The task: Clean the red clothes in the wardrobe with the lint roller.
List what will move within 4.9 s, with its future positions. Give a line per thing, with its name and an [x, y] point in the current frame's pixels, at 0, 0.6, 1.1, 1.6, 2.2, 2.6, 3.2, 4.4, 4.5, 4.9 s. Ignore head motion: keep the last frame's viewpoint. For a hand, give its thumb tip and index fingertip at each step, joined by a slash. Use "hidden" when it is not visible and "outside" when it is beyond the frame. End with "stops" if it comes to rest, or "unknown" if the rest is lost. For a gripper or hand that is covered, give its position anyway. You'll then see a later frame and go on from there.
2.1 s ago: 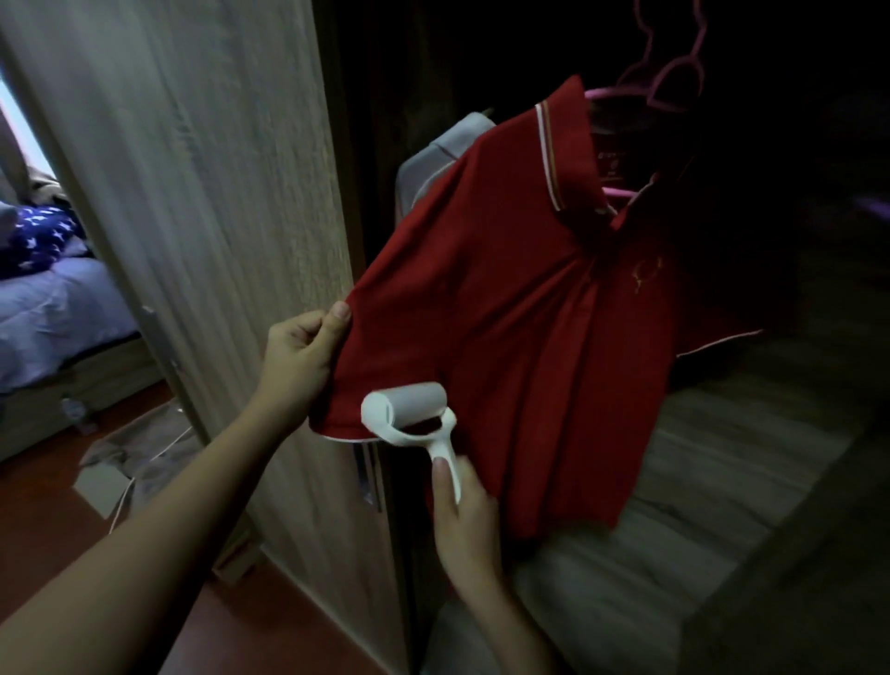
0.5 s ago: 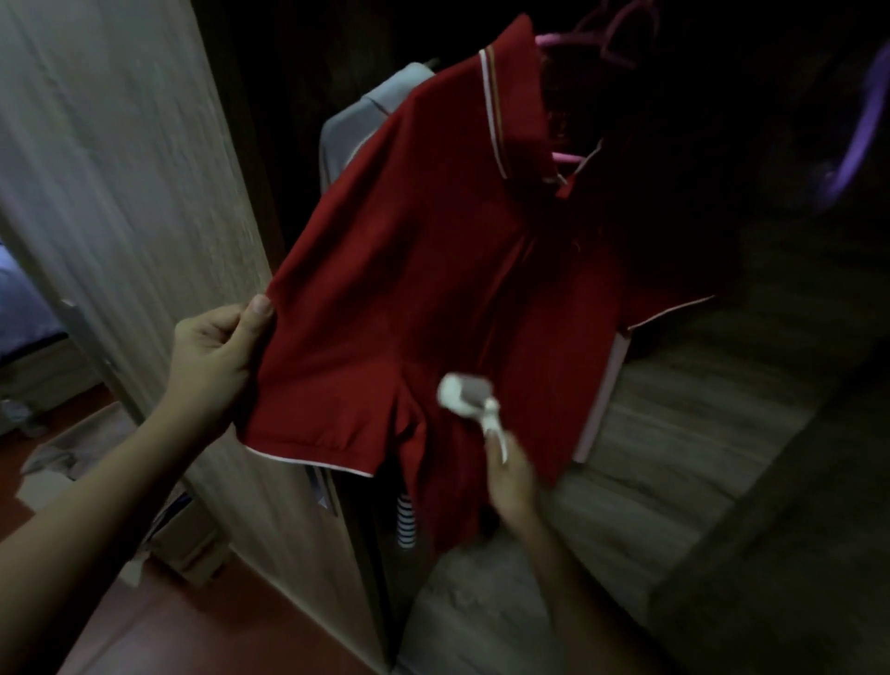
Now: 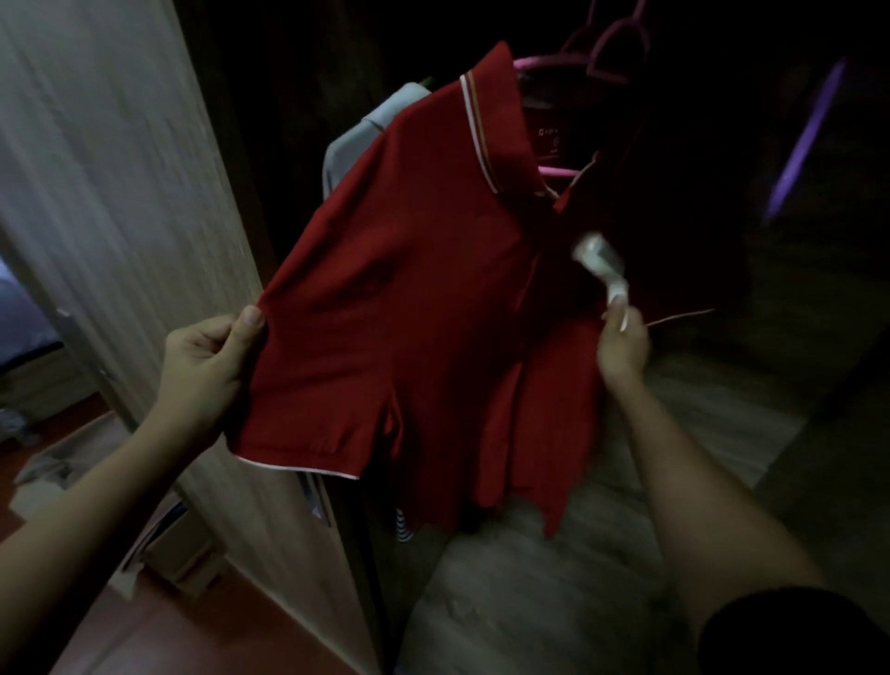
white lint roller: [602, 266] [436, 518] [462, 229] [379, 339] [423, 279] [448, 398] [489, 449] hidden hidden hidden
red polo shirt with white trim: [466, 306] [455, 301] [464, 311] [482, 305] [476, 309] [466, 298] [488, 329] hidden hidden hidden
left hand: [253, 299]/[280, 338] [252, 302]/[270, 346] [254, 305]/[267, 351] [253, 308]/[269, 352] [253, 309]/[267, 353] [253, 308]/[259, 358] [282, 366]/[281, 413] unknown
right hand: [627, 295]/[611, 310] [457, 523]/[450, 526] [488, 284]/[482, 306] [413, 372]/[410, 397] [454, 325]/[450, 341] [457, 440]/[471, 445] [512, 481]/[525, 489] unknown

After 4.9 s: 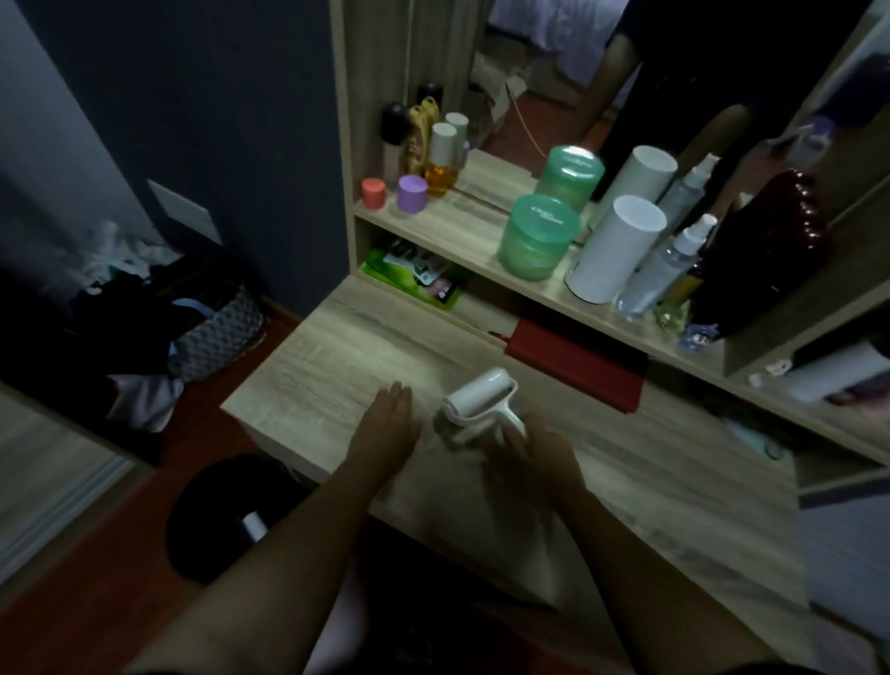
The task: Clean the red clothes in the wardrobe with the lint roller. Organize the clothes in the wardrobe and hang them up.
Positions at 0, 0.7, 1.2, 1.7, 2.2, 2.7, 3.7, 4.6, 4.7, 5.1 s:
left hand: [411, 417]/[399, 389] [311, 334]/[294, 290] unknown
right hand: [502, 427]/[513, 423] [387, 322]/[392, 306] unknown

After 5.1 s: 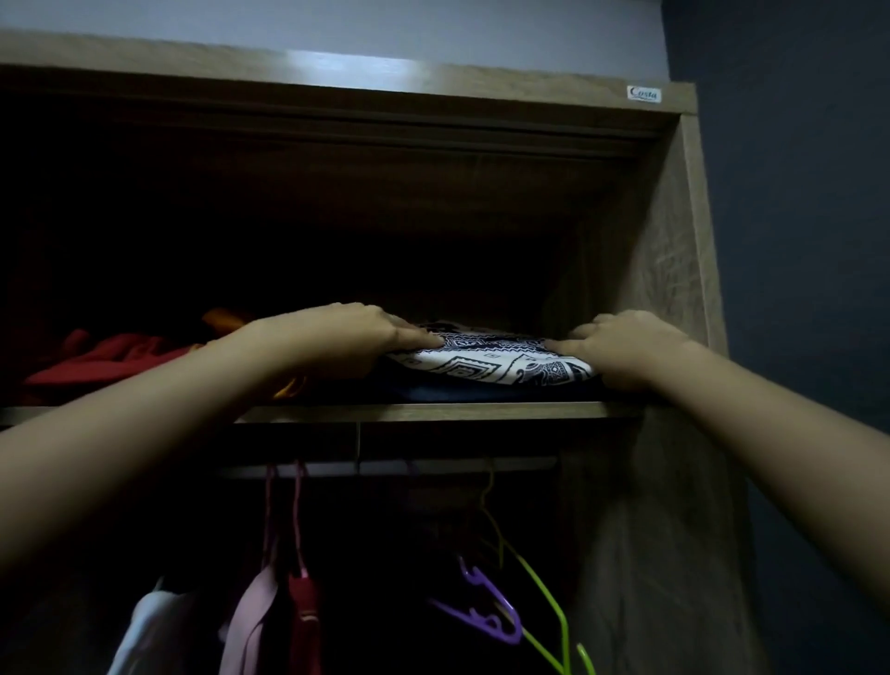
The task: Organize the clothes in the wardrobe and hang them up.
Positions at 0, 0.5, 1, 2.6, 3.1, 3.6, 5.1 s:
orange T-shirt: [229, 327] [229, 327] [229, 327] [303, 267] [175, 549] hidden hidden
left hand: [372, 355]/[448, 340] [457, 359]/[468, 327] [455, 361]/[461, 335] [304, 247]/[327, 199] unknown
right hand: [581, 359]/[532, 333] [556, 382]/[522, 340] [573, 356]/[534, 346] [374, 428]/[374, 337] [323, 450]/[401, 326] outside outside

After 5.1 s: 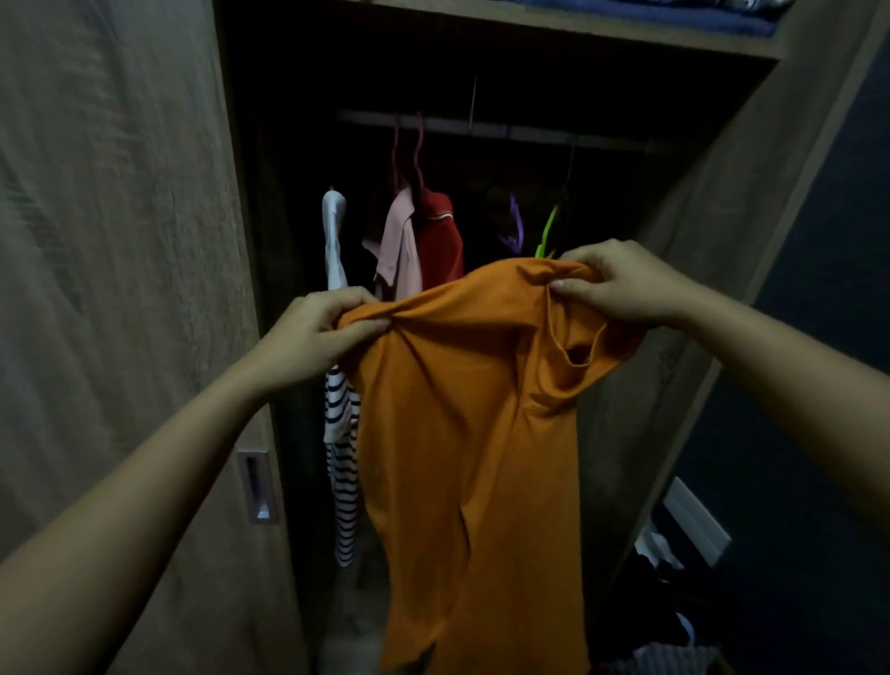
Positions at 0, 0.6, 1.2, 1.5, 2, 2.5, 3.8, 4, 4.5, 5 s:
orange T-shirt: [480, 459] [388, 477] [406, 455] [368, 460] [411, 502] [578, 466] [591, 434] [575, 431] [561, 485] [576, 493]
purple plastic hanger: [513, 225] [513, 225] [513, 225] [513, 225] [513, 225] [513, 225] [462, 226] [463, 299] [507, 295] [522, 289]
left hand: [388, 316]/[385, 331] [460, 220]/[476, 223] [402, 205]/[410, 226] [318, 224]/[323, 240] [362, 306]/[353, 321] [484, 309]/[485, 305] [370, 279]/[383, 288] [356, 316]/[360, 320] [404, 314]/[406, 300] [413, 462]/[422, 462]
right hand: [549, 279]/[538, 280] [497, 277]/[490, 318] [469, 329]/[443, 321] [548, 370]/[533, 347] [570, 378]/[537, 346] [608, 329]/[599, 321] [628, 298]/[613, 285] [620, 284]/[602, 270] [535, 286]/[543, 267] [559, 260]/[565, 249]

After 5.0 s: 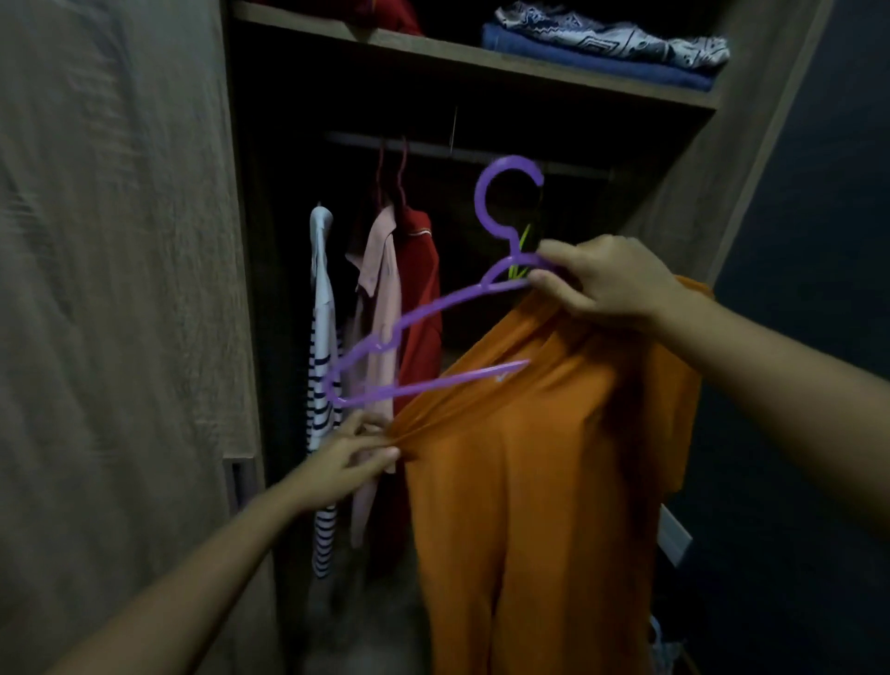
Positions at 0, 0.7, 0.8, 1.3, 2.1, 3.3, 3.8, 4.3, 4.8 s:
red polo shirt with white trim: [420, 306] [420, 306] [420, 306] [420, 306] [420, 306] [446, 344] [441, 327] [433, 269] [433, 269]
orange T-shirt: [549, 480] [425, 491] [407, 484] [377, 481] [423, 485] [512, 359] [488, 340] [505, 286] [505, 286]
purple plastic hanger: [501, 299] [443, 319] [426, 309] [395, 296] [460, 310] [511, 205] [493, 187] hidden hidden
red polo shirt with yellow and purple trim: [348, 14] [348, 14] [348, 14] [348, 14] [348, 14] [348, 14] [348, 14] [348, 14] outside
left hand: [401, 458]/[409, 460] [345, 343]/[346, 297] [330, 332]/[331, 288] [295, 318]/[304, 300] [391, 349]/[376, 360] [459, 259]/[429, 221] [457, 260]/[431, 216] [478, 46]/[452, 74] [437, 21]/outside
right hand: [533, 274]/[538, 265] [519, 338]/[508, 338] [532, 343]/[514, 344] [540, 328]/[522, 347] [501, 324]/[501, 316] [503, 235]/[492, 229] [483, 217]/[470, 212] [490, 138]/[495, 103] [471, 97]/[485, 15]

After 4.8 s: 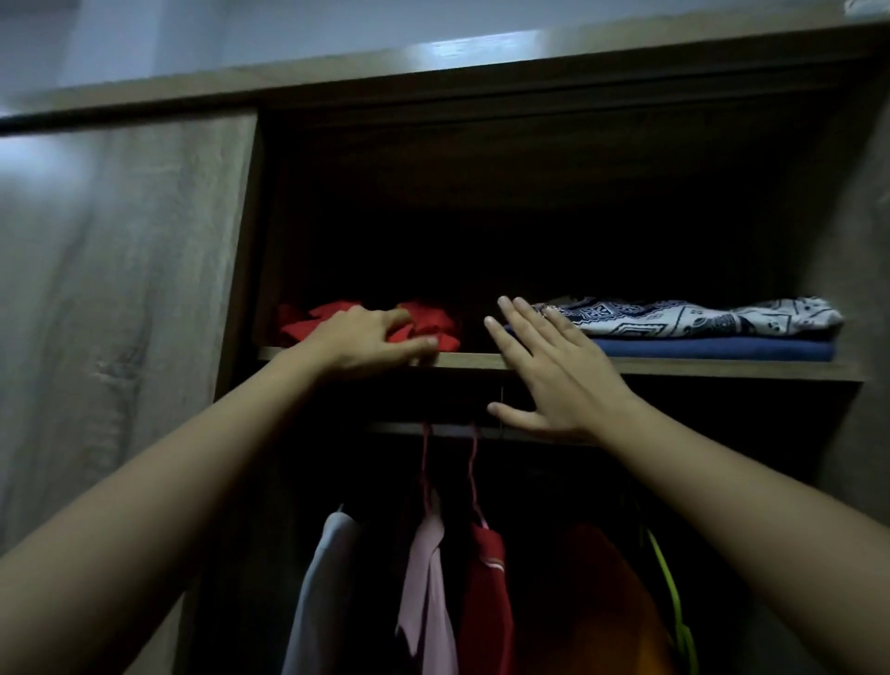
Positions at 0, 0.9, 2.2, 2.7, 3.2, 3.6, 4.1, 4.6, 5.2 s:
red polo shirt with yellow and purple trim: [373, 326] [412, 312] outside outside outside outside outside outside outside
lime green hanger: [670, 598] [670, 598] [670, 598] [670, 598] [670, 598] [670, 598] [710, 596] [738, 585] [751, 557]
left hand: [442, 338]/[415, 317] [384, 343]/[403, 300] outside outside outside outside [732, 569]/[673, 563] [761, 556]/[745, 556] [781, 544]/[774, 536]
right hand: [492, 399]/[503, 321] [490, 307]/[503, 266] outside outside outside outside outside outside outside

